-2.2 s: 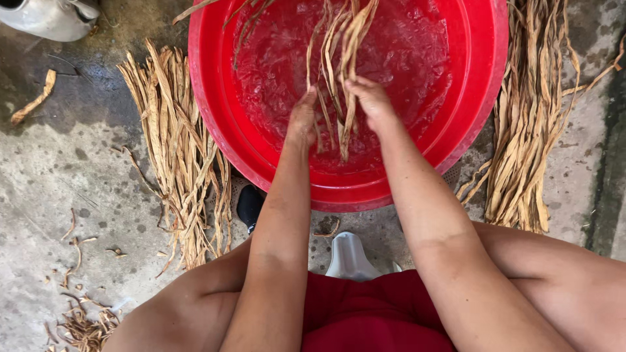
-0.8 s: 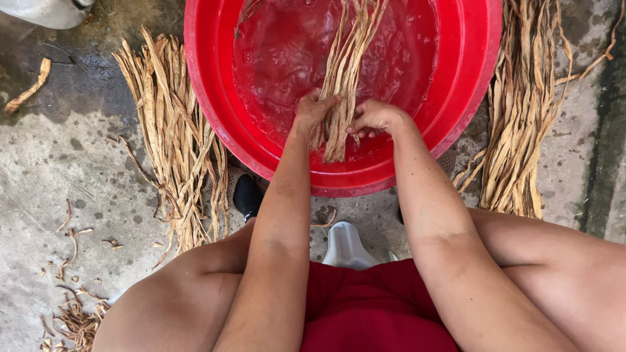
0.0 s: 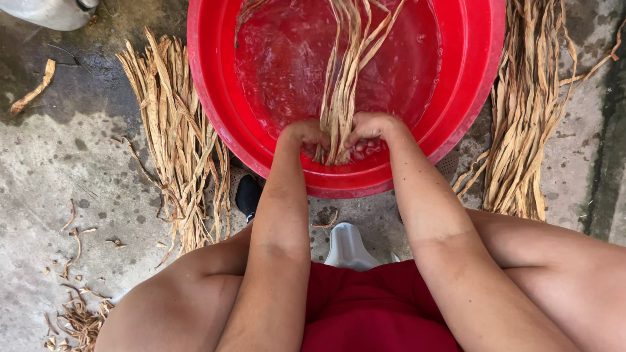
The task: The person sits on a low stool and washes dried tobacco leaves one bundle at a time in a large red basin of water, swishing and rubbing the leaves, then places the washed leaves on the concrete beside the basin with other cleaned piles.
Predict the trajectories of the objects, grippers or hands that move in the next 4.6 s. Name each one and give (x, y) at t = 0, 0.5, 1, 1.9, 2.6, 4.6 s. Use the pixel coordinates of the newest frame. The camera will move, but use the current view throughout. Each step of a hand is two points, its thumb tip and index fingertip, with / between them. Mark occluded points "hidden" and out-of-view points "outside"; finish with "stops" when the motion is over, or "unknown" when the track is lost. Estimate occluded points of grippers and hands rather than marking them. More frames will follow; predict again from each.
bundle of dried tobacco leaves: (344, 68) (333, 41) (336, 26) (359, 18) (363, 90) (319, 19)
left hand: (331, 146)/(333, 142) (333, 102)/(332, 100) (334, 90)/(335, 92) (365, 127)/(358, 115) (316, 52)/(314, 53) outside
right hand: (345, 145)/(341, 144) (349, 89)/(341, 75) (340, 75)/(336, 74) (355, 86)/(352, 90) (419, 125)/(414, 120) (480, 79)/(470, 81)

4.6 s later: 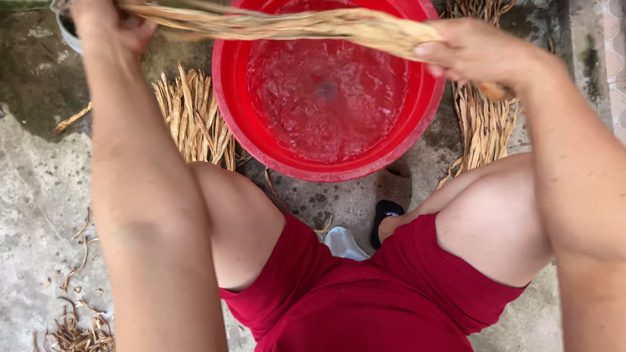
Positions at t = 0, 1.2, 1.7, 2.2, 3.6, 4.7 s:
bundle of dried tobacco leaves: (303, 24) (333, 30) outside (583, 127) hidden hidden
left hand: outside (287, 50)/outside (305, 21)/(299, 7) unknown
right hand: (409, 50)/(407, 58) (390, 15)/(394, 15) unknown

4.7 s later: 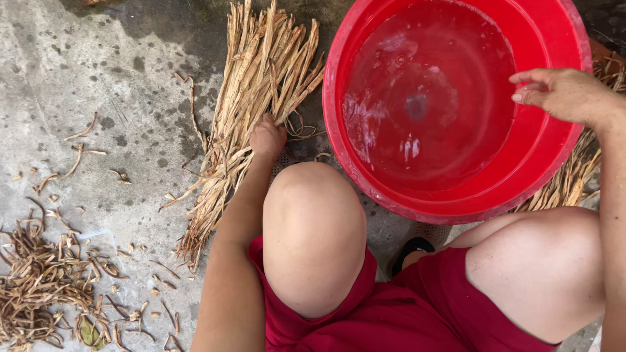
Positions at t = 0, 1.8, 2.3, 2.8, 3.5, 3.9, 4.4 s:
bundle of dried tobacco leaves: (271, 88) (429, 116) (411, 98) (402, 91) (417, 73) (421, 90) (414, 91)
left hand: (282, 128)/(270, 124) (400, 55)/(407, 35) (386, 119)/(355, 98) (406, 130)/(402, 135) (405, 105)/(419, 114) (411, 112)/(421, 120) (407, 114)/(404, 119)
right hand: (514, 97)/(521, 80) (567, 150)/(569, 126) (591, 149)/(591, 130) (456, 116)/(468, 109) (418, 100)/(405, 105) (433, 109)/(425, 109) (427, 121)/(422, 127)

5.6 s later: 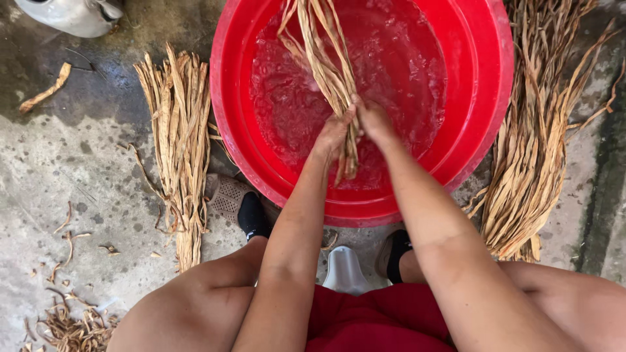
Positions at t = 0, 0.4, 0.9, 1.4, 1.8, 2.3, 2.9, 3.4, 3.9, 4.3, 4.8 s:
bundle of dried tobacco leaves: (335, 78) (361, 79) (312, 83) (312, 81) (343, 96) (331, 92) (317, 123) (365, 124) (328, 135) (343, 168) (345, 170)
left hand: (353, 102)/(358, 114) (383, 156)/(376, 137) (321, 101)/(341, 94) (321, 100)/(339, 95) (365, 119)/(358, 123) (311, 86)/(339, 89) (304, 96)/(325, 84) (370, 141)/(376, 129) (291, 97)/(317, 84) (316, 88)/(338, 87) (326, 95)/(347, 97)
right hand: (357, 92)/(360, 90) (350, 103)/(355, 93) (322, 91)/(329, 77) (316, 111)/(314, 115) (339, 81)/(356, 70) (313, 102)/(321, 93) (307, 94)/(302, 80) (358, 65)/(360, 64) (299, 100)/(306, 79) (324, 85)/(313, 75) (334, 77)/(333, 95)

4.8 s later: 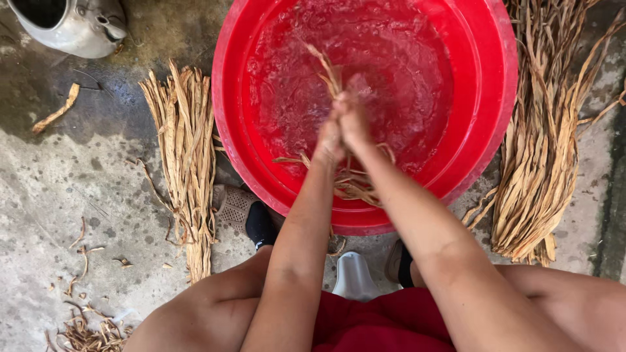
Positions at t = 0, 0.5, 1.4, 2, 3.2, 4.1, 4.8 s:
bundle of dried tobacco leaves: (350, 176) (368, 146) (346, 73) (345, 95) (349, 114) (362, 112) (366, 103)
left hand: (328, 103)/(350, 103) (362, 85)/(356, 86) (352, 100)/(355, 88) (340, 96)/(337, 88) (337, 96)/(335, 97) (356, 154)/(348, 146) (353, 145)/(351, 133)
right hand: (335, 85)/(335, 102) (370, 66)/(360, 80) (362, 65)/(382, 43) (376, 63)/(378, 67) (361, 96)/(364, 107) (380, 142)/(381, 134) (348, 153)/(354, 153)

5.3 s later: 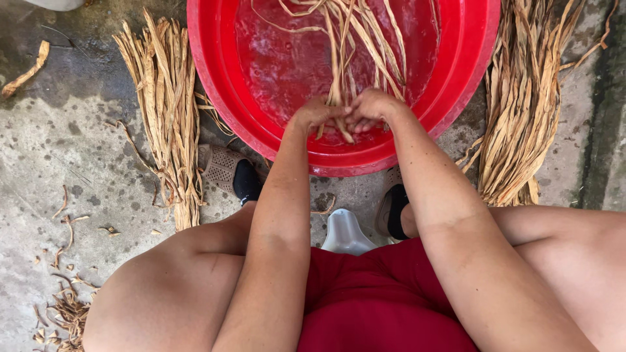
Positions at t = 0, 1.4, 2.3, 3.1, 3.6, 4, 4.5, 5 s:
bundle of dried tobacco leaves: (352, 49) (339, 38) (334, 40) (337, 55) (346, 61) (342, 58) (338, 54) (342, 40)
left hand: (351, 109)/(346, 108) (330, 83)/(332, 90) (330, 89)/(332, 93) (343, 95)/(344, 99) (357, 119)/(358, 111) (351, 113)/(352, 105) (348, 100)/(347, 101) (348, 98)/(352, 102)
right hand: (344, 118)/(343, 118) (333, 104)/(333, 106) (360, 72)/(364, 74) (383, 55)/(384, 53) (358, 101)/(358, 105) (351, 103)/(345, 103) (352, 77)/(346, 76) (321, 76)/(338, 66)

